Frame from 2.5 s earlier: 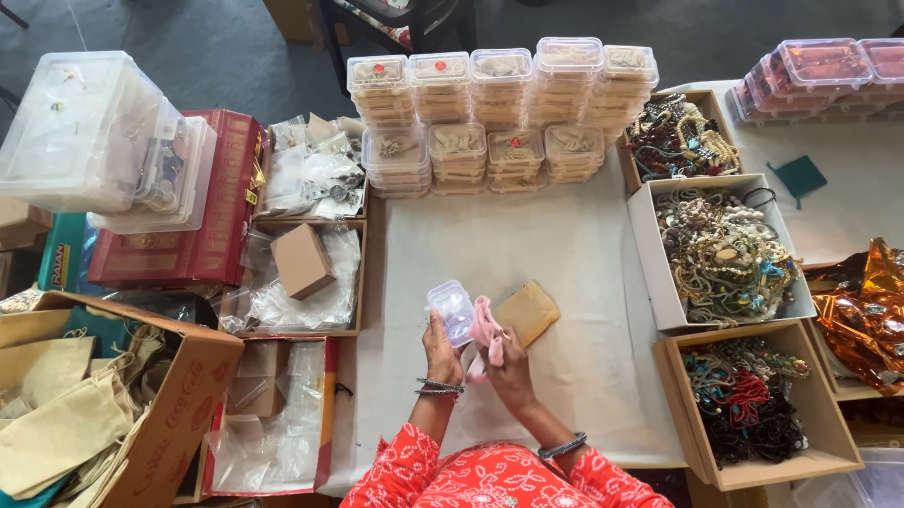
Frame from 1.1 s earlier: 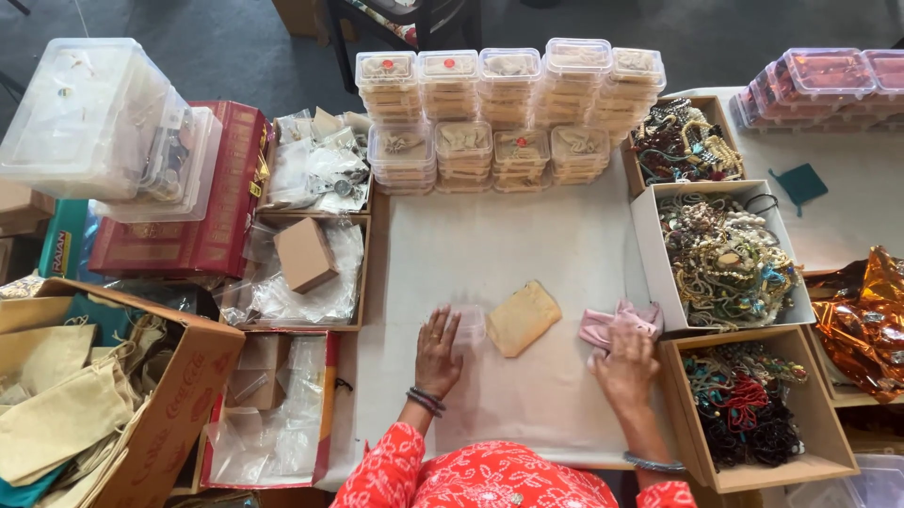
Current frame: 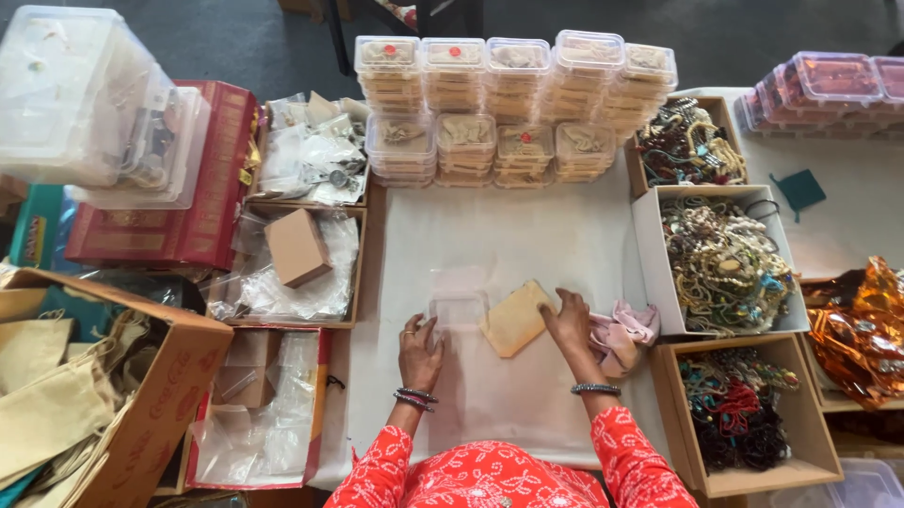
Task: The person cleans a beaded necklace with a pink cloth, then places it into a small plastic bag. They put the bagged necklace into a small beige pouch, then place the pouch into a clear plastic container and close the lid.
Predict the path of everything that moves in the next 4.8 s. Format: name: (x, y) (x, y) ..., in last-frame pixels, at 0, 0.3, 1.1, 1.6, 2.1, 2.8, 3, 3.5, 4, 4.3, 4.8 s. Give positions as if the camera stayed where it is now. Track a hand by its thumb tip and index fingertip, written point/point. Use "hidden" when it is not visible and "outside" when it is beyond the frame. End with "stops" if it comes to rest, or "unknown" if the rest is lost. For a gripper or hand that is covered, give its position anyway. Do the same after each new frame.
small clear plastic container with hinged lid: (459, 309) (459, 309) (459, 309) (459, 309) (459, 309) (459, 309) (459, 309) (459, 309) (462, 303) (481, 310) (478, 313)
small beige pouch: (517, 319) (520, 323) (535, 340) (528, 360) (534, 350) (529, 362) (529, 360) (515, 350) (506, 295) (482, 311) (478, 315)
left hand: (441, 339)/(434, 318) (463, 338)/(455, 316) (520, 344)/(529, 341) (497, 324)/(518, 330) (507, 331)/(526, 336) (511, 335)/(522, 334) (502, 328)/(515, 323) (508, 344)/(498, 316) (453, 326)/(452, 320) (459, 336)/(458, 317) (470, 333)/(469, 314)
right hand: (542, 306)/(559, 287) (539, 327)/(554, 315) (556, 328)/(550, 316) (547, 350)/(542, 342) (551, 335)/(545, 327) (547, 358)/(541, 343) (550, 362)/(536, 348) (526, 354)/(521, 341) (522, 301)/(521, 287) (498, 311)/(500, 299) (491, 319)/(499, 315)

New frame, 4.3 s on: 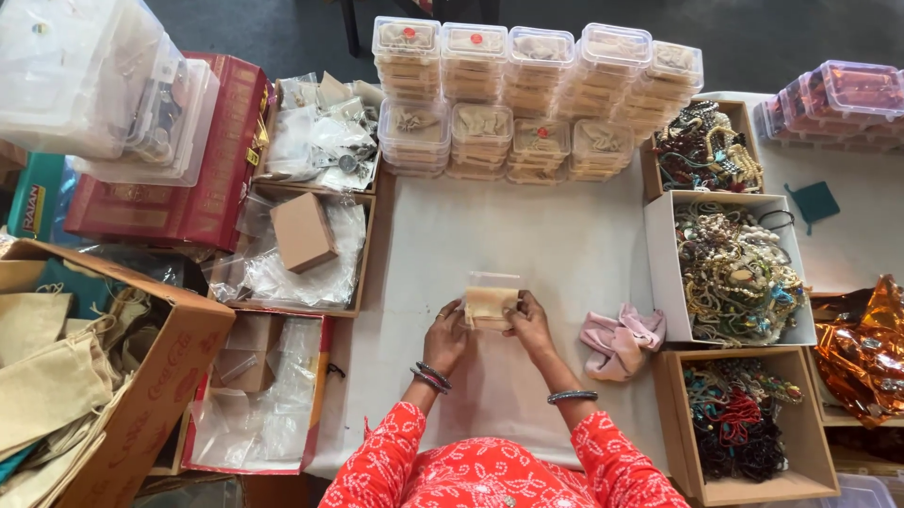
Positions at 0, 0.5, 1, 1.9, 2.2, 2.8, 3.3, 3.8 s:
left hand: (463, 330)/(464, 310) (476, 328)/(476, 309) (476, 330)/(480, 318) (479, 322)/(477, 324) (477, 322)/(477, 323) (480, 333)/(477, 308) (472, 327)/(477, 324) (470, 320)/(473, 312)
right hand: (505, 308)/(507, 295) (497, 315)/(506, 311) (500, 314)/(501, 306) (506, 319)/(507, 315) (502, 327)/(503, 318) (505, 316)/(500, 299) (501, 318)/(498, 303) (490, 320)/(495, 305)

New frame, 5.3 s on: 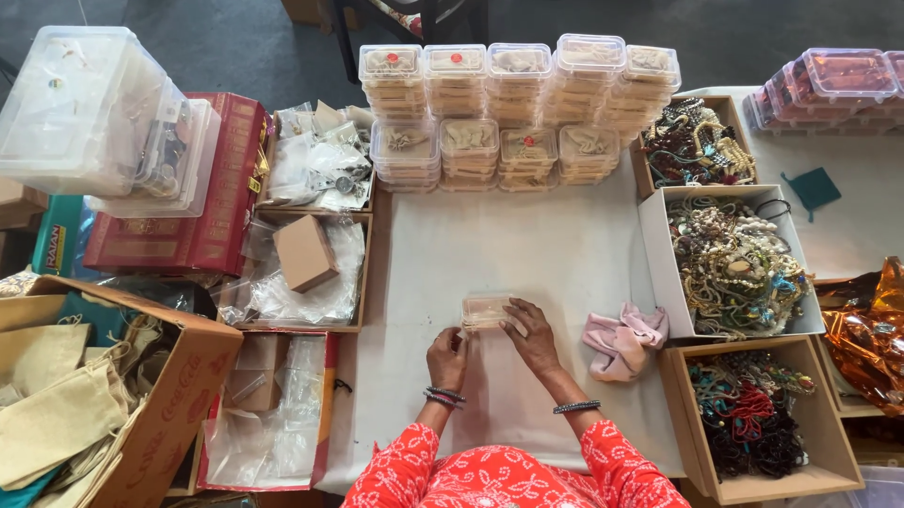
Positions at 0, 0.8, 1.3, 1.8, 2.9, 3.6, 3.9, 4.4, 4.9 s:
small clear plastic container with hinged lid: (489, 312) (490, 309) (492, 305) (493, 307) (499, 304) (500, 306) (500, 305) (510, 288) (545, 162)
small beige pouch: (489, 313) (490, 309) (492, 305) (493, 307) (499, 304) (500, 306) (500, 305) (510, 288) (545, 162)
left hand: (467, 337)/(460, 330) (465, 319)/(465, 317) (479, 345)/(473, 314) (487, 352)/(487, 319) (474, 320)/(482, 296) (477, 319)/(482, 296) (468, 320)/(481, 293) (476, 316)/(463, 288) (469, 340)/(447, 317)
right hand: (501, 323)/(505, 307) (503, 321)/(507, 306) (505, 319)/(510, 307) (506, 313)/(511, 302) (510, 327)/(510, 311) (506, 331)/(516, 295) (506, 329)/(516, 295) (526, 295)/(536, 282) (569, 167)/(576, 169)

